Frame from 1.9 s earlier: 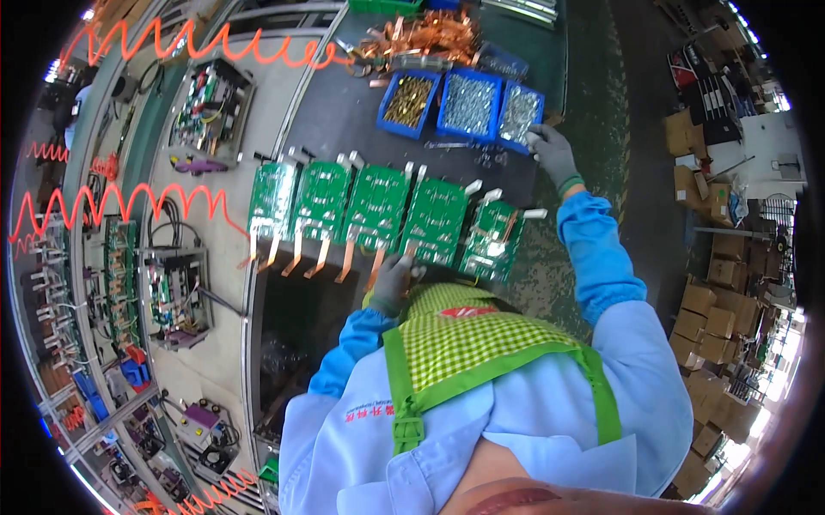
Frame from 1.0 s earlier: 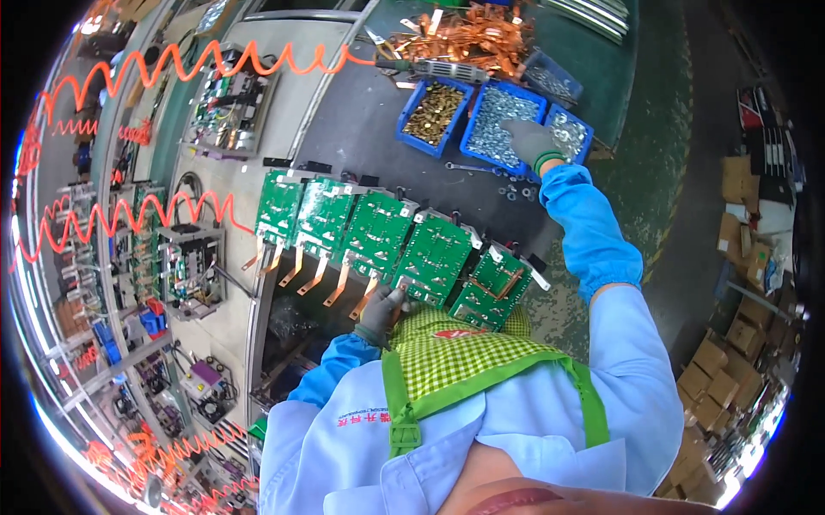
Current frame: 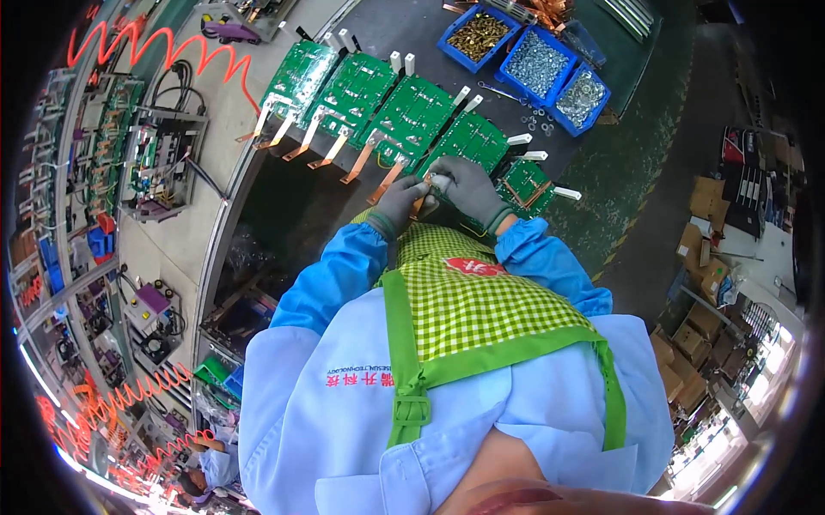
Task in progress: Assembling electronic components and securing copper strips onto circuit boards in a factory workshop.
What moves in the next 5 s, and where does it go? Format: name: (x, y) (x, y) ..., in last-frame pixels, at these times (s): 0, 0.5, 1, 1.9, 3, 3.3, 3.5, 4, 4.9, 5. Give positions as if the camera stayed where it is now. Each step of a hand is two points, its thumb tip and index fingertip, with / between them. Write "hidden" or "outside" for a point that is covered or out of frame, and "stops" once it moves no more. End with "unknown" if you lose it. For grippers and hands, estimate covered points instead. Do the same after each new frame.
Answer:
left hand: (426, 184)/(430, 186) (428, 182)/(433, 185) (429, 183)/(434, 186) (411, 188)/(416, 185) (402, 203)/(407, 191) (364, 115)/(367, 109) (472, 37)/(475, 21) (466, 46)/(480, 39) (478, 13)/(484, 24) (475, 15)/(480, 24)
right hand: (437, 180)/(436, 173) (439, 170)/(436, 163) (436, 184)/(434, 177) (424, 180)/(425, 170) (446, 205)/(451, 198) (619, 139)/(616, 138) (597, 114)/(596, 117) (585, 126)/(587, 128) (597, 150)/(598, 152) (597, 154)/(598, 155)

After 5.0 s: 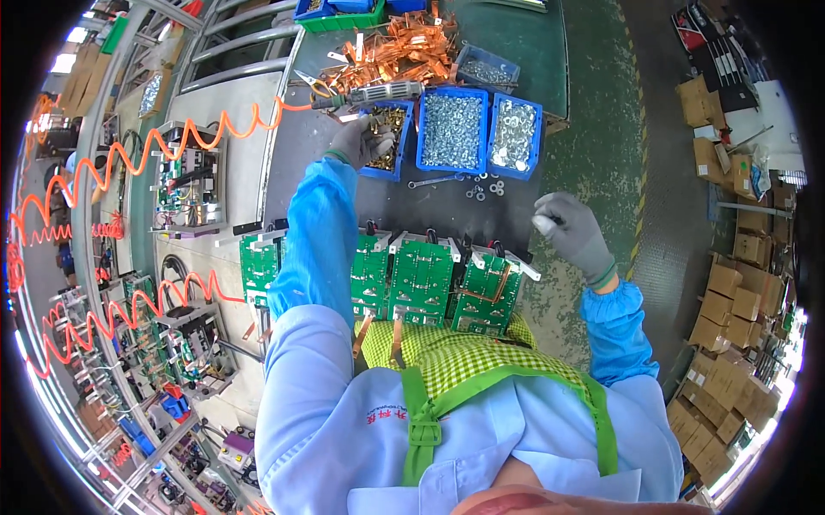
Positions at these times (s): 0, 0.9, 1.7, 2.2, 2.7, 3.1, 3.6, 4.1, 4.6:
copper strip: (501, 282) (501, 282) (483, 311) (451, 338) (445, 328) (443, 312) (435, 321) (430, 337) (431, 344)
brass bolt: (376, 131) (373, 231) hidden hidden hidden hidden hidden hidden hidden
left hand: (369, 116)/(381, 121) (354, 214)/(382, 205) (422, 329)/(425, 316) (426, 303)/(432, 297) (434, 305)/(437, 298) (437, 301)/(445, 298) (431, 307)/(436, 306) (425, 323)/(430, 324) (429, 326)/(433, 325)
right hand: (541, 223)/(545, 218) (491, 307)/(496, 290) (507, 322)/(497, 317) (471, 352)/(470, 344) (460, 348)/(459, 342) (449, 345)/(448, 336) (510, 276)/(509, 252) (516, 147)/(515, 132) (518, 120)/(517, 114)

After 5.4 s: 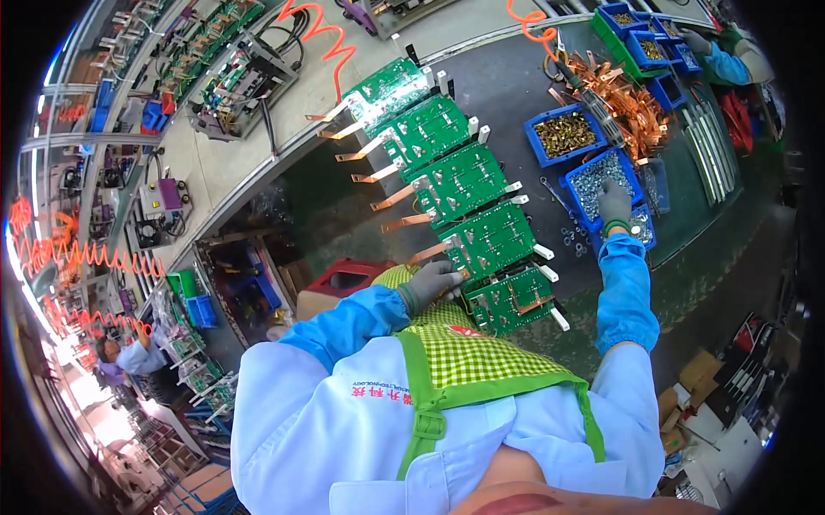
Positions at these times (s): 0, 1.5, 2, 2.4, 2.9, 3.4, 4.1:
copper strip: (460, 274) (449, 279) (443, 283) (441, 278) (448, 272) (450, 274) (448, 279)
silver washer and nut: (605, 185) hidden (464, 271) stops
left hand: (462, 275)/(461, 281) (459, 273)/(462, 276) (453, 267)/(455, 275) (455, 264)/(458, 272) (460, 259)/(465, 264) (458, 260)/(463, 266) (460, 268)/(463, 271)
right hand: (603, 193)/(604, 188) (470, 276)/(471, 267) (464, 280)/(464, 271) (465, 279)/(465, 269) (473, 274)/(473, 264) stops

